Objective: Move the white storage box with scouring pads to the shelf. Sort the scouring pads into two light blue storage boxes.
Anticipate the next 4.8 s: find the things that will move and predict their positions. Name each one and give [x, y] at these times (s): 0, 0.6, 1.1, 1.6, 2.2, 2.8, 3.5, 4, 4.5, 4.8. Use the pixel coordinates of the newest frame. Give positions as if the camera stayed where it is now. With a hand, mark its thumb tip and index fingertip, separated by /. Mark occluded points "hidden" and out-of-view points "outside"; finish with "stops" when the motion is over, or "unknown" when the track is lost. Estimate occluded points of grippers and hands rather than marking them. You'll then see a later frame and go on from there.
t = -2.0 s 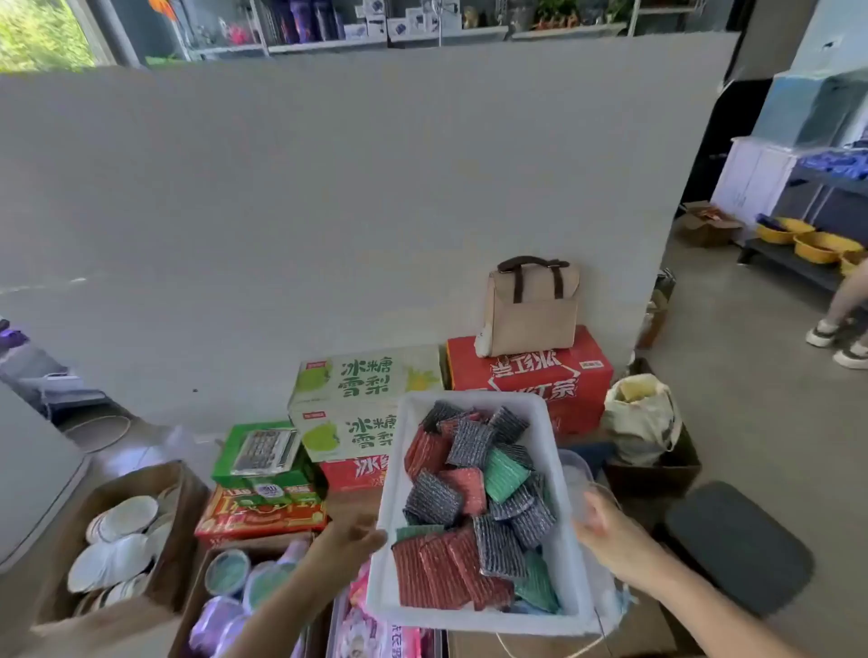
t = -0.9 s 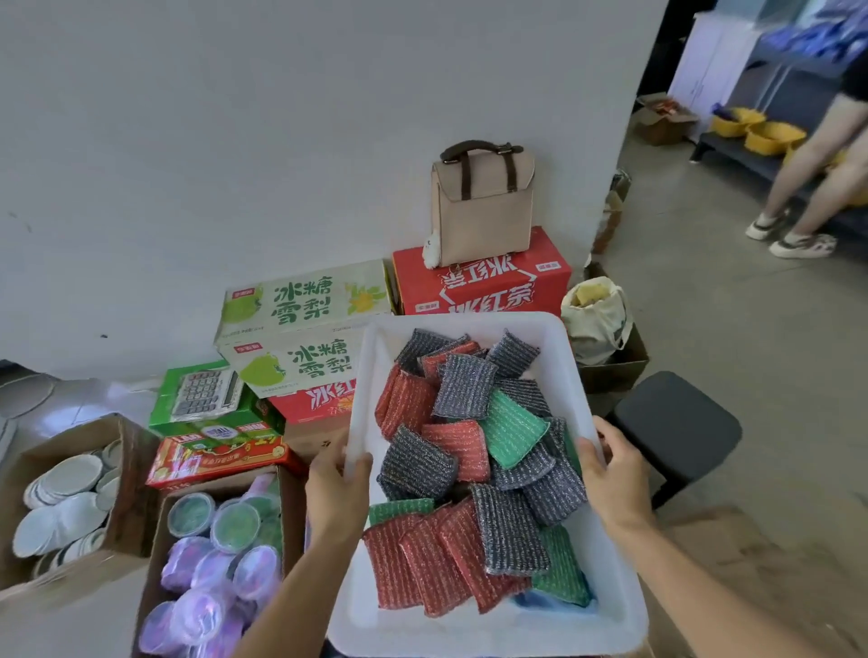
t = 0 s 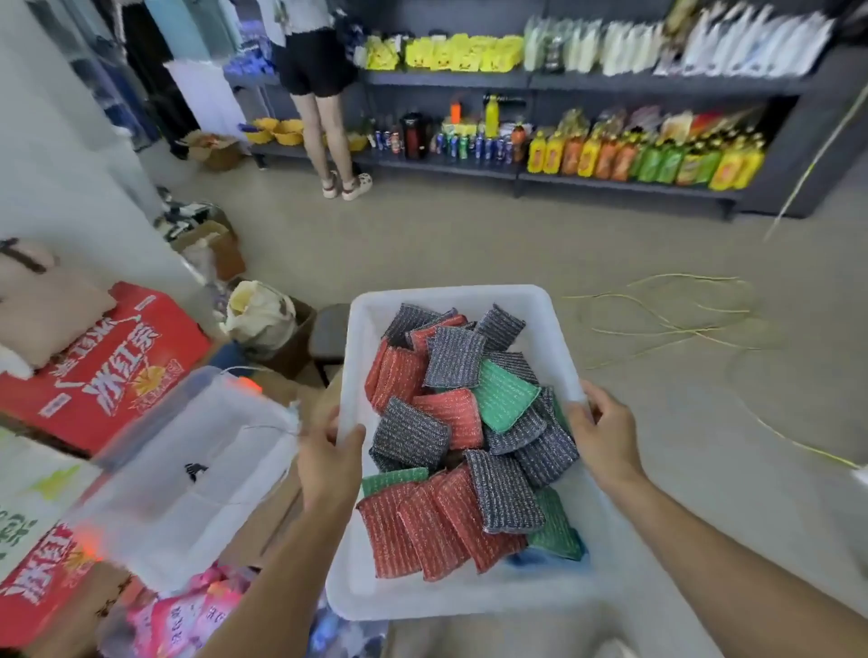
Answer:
white plastic storage box: [468, 448] [801, 396] outside outside outside outside outside outside outside outside
gray scouring pad: [503, 491] [860, 436] outside outside outside outside outside outside outside outside
green scouring pad: [503, 396] outside outside outside outside outside outside outside outside outside
red scouring pad: [475, 522] [820, 448] outside outside outside outside outside outside outside outside
red scouring pad: [431, 530] [773, 435] [863, 277] outside outside outside outside outside outside outside
red scouring pad: [388, 532] [735, 419] [831, 260] outside outside outside outside outside hidden hidden
gray scouring pad: [410, 436] [779, 350] outside outside outside outside outside outside outside outside
green scouring pad: [393, 480] [773, 374] outside outside outside outside outside hidden hidden hidden
red scouring pad: [452, 417] [845, 344] outside outside outside outside outside outside outside outside
green scouring pad: [553, 526] outside outside outside outside outside outside outside outside outside
left hand: [357, 424]/[345, 398] [731, 323]/[714, 301] outside/[858, 172] outside outside outside outside outside outside outside
right hand: [573, 404]/[574, 385] outside outside outside outside outside outside outside outside outside

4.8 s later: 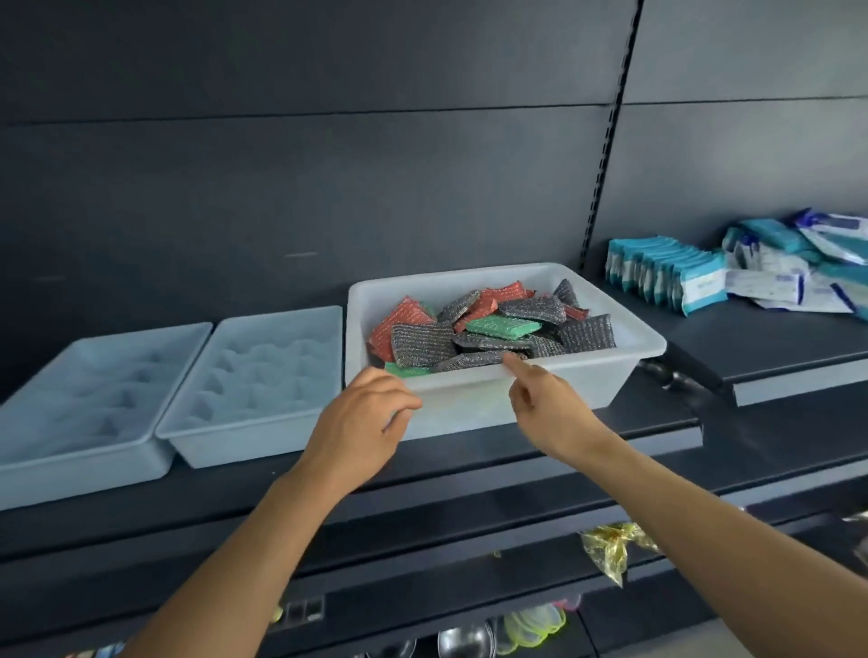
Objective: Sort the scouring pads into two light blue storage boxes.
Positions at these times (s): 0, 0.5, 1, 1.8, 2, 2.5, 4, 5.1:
white plastic storage box: [499, 347] [527, 358] stops
gray scouring pad: [422, 345] [422, 339] [393, 300] [66, 342] [68, 336] [114, 346] [113, 334] [113, 334]
green scouring pad: [502, 326] [486, 320] [463, 281] [158, 346] [169, 343] [124, 314] [109, 345] [109, 345]
red scouring pad: [391, 335] [402, 335] [412, 335] [412, 335] [412, 335] [412, 335] [412, 335] [192, 288]
red scouring pad: [403, 316] hidden hidden [394, 314] [394, 314] [394, 314] [394, 314] [308, 283]
red scouring pad: [477, 312] [462, 322] stops
left hand: [409, 408]/[422, 402] [424, 335]/[410, 298] [387, 305]/[386, 303] [49, 348]/[51, 339] [49, 340]/[53, 329] [102, 344]/[101, 334] [334, 294]/[352, 285] [188, 287]/[190, 271]
right hand: [524, 390]/[503, 348] [471, 330]/[501, 312] [474, 281]/[487, 283] [182, 345]/[185, 321] [192, 339]/[180, 315] [148, 322]/[146, 307] [389, 303]/[391, 300] [297, 266]/[309, 262]

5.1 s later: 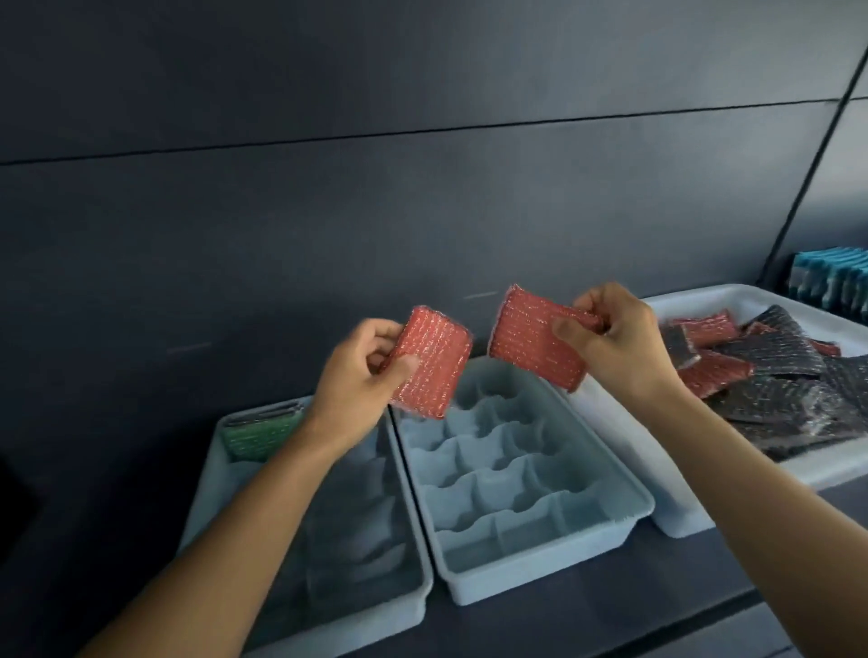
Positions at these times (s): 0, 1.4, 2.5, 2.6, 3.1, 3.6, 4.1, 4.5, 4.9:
red scouring pad: [430, 361] [263, 436] [256, 431] stops
red scouring pad: [542, 338] [301, 396] [247, 454] [244, 461] [257, 449] stops
red scouring pad: [590, 352] [590, 352] [590, 352] [590, 352] [590, 352] [605, 366] [586, 377] [538, 338] [306, 411]
gray scouring pad: [656, 345] [656, 345] [656, 345] [656, 345] [656, 345] [650, 349] [652, 330] [616, 315] [450, 355]
left hand: [415, 358]/[410, 335] [236, 419]/[260, 406] [178, 461]/[219, 415] [188, 458]/[223, 414] [327, 393]/[341, 358] [596, 339]/[622, 320] [596, 359]/[615, 339] [541, 328]/[535, 300] [284, 413]/[278, 389]
right hand: [555, 321]/[575, 315] [319, 407]/[332, 393] [278, 451]/[271, 437] [273, 452]/[265, 439] [409, 405]/[407, 386] [659, 341]/[690, 318] [678, 319]/[686, 329] [641, 306]/[651, 311] [462, 360]/[475, 362]

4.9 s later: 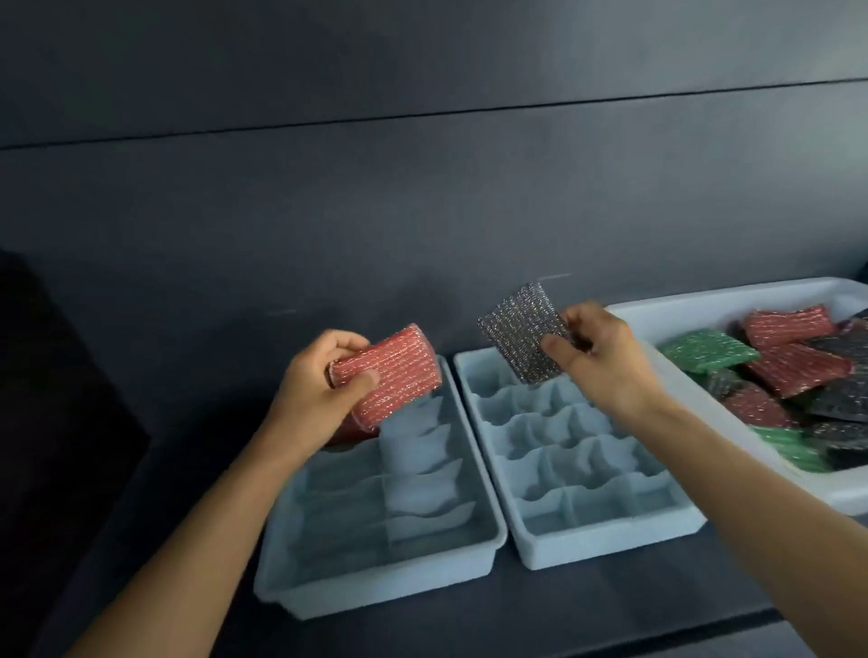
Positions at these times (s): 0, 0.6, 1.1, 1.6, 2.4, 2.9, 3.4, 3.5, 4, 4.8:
red scouring pad: [388, 376] [336, 423] [333, 422] [335, 421] [325, 410] [335, 410] stops
gray scouring pad: [525, 332] [405, 354] [373, 361] [376, 354] [318, 434] [339, 426] stops
green scouring pad: [708, 350] [708, 350] [708, 350] [708, 350] [708, 350] [708, 350] [738, 344] [732, 348] [690, 302] [331, 428]
red scouring pad: [797, 368] [797, 368] [797, 368] [797, 368] [797, 368] [797, 368] [781, 369] [777, 371] [780, 312] [443, 353]
left hand: [375, 373]/[372, 351] [327, 421]/[326, 406] [319, 425]/[317, 400] [317, 419]/[313, 399] [293, 408]/[307, 398] [572, 357]/[582, 344] [746, 353]/[720, 325] [739, 370]/[706, 329] [688, 298]/[676, 290] [313, 425]/[330, 399]
right hand: [544, 335]/[559, 337] [434, 359]/[442, 359] [402, 368]/[404, 364] [400, 361]/[402, 359] [338, 424]/[328, 409] [626, 362]/[617, 356] [777, 355]/[814, 342] [779, 357]/[809, 348] [793, 311]/[816, 329] [462, 362]/[464, 366]

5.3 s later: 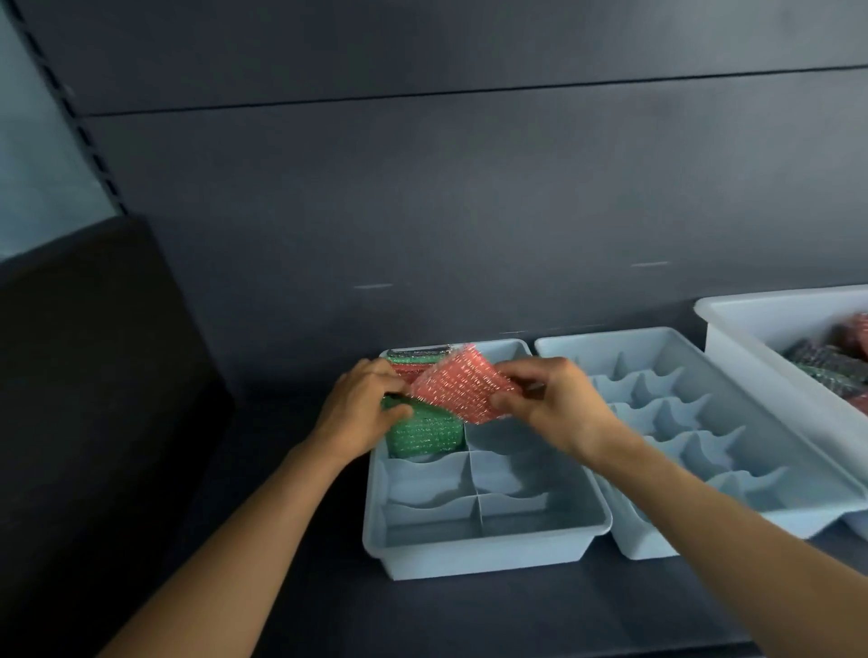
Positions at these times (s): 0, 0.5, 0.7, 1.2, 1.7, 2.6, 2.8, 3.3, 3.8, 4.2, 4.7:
green scouring pad: [423, 429] [411, 404] [424, 403] stops
red scouring pad: [464, 384] [414, 436] [430, 429] stops
red scouring pad: hidden hidden hidden hidden outside [597, 348] [445, 345] [346, 366] [379, 395] [437, 458] [431, 466]
gray scouring pad: hidden hidden hidden hidden outside [704, 313] [566, 327] [416, 429] [429, 432] stops
left hand: [412, 412]/[416, 393] [386, 400]/[405, 388] [397, 386]/[406, 361] [807, 376]/[817, 359] outside/[853, 392] [586, 340]/[589, 330] [431, 335]/[440, 330] [333, 357]/[311, 341] [369, 386]/[365, 362] [436, 450]/[440, 425] [512, 434]/[500, 398]
right hand: [491, 401]/[480, 383] [439, 419]/[433, 410] [450, 420]/[440, 377] outside/[858, 366] outside [706, 328]/[735, 325] [574, 325]/[582, 333] [437, 415]/[433, 398] [456, 391]/[435, 380] [497, 390]/[482, 383] [584, 410]/[566, 402]

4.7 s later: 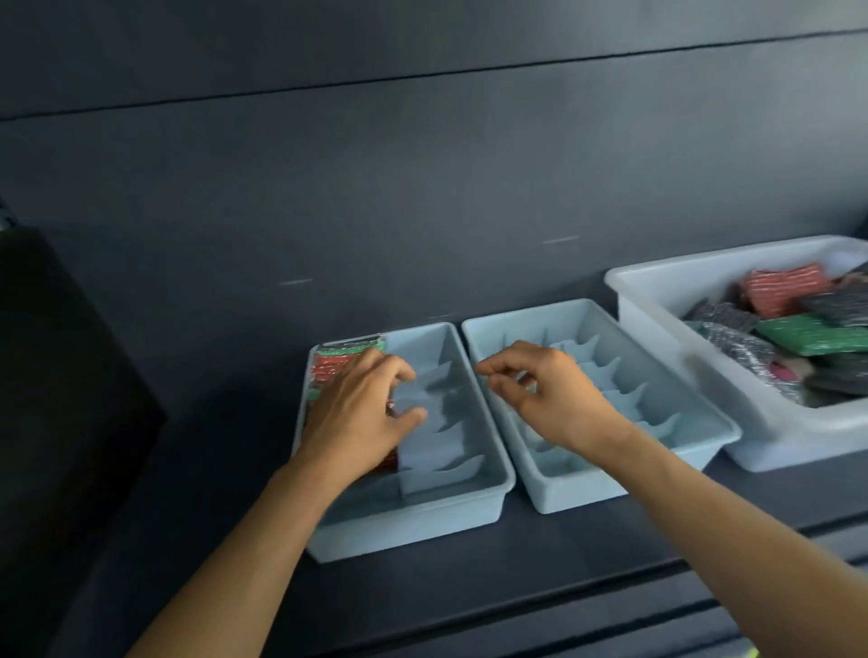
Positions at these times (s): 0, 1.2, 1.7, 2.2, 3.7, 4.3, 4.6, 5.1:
gray scouring pad: [743, 353] [768, 344] [510, 352] [225, 398] [346, 468] [336, 467] stops
green scouring pad: [811, 334] [809, 287] [640, 279] [355, 424] [340, 438] stops
green scouring pad: [768, 395] [768, 395] [768, 395] [768, 395] [768, 395] [768, 395] [768, 395] [783, 376]
gray scouring pad: hidden hidden hidden hidden hidden hidden outside [842, 329]
left hand: [428, 409]/[416, 377] [794, 329]/[748, 293] [516, 341]/[499, 326] [193, 404]/[178, 390] [312, 462]/[332, 443] [653, 381]/[655, 354] [804, 351]/[795, 331] [800, 377]/[765, 344]
right hand: [493, 380]/[476, 374] [836, 280]/[830, 276] [662, 274]/[686, 248] [356, 424]/[351, 395] [343, 465]/[340, 447] [702, 351]/[688, 339] [861, 347]/outside outside/[867, 352]

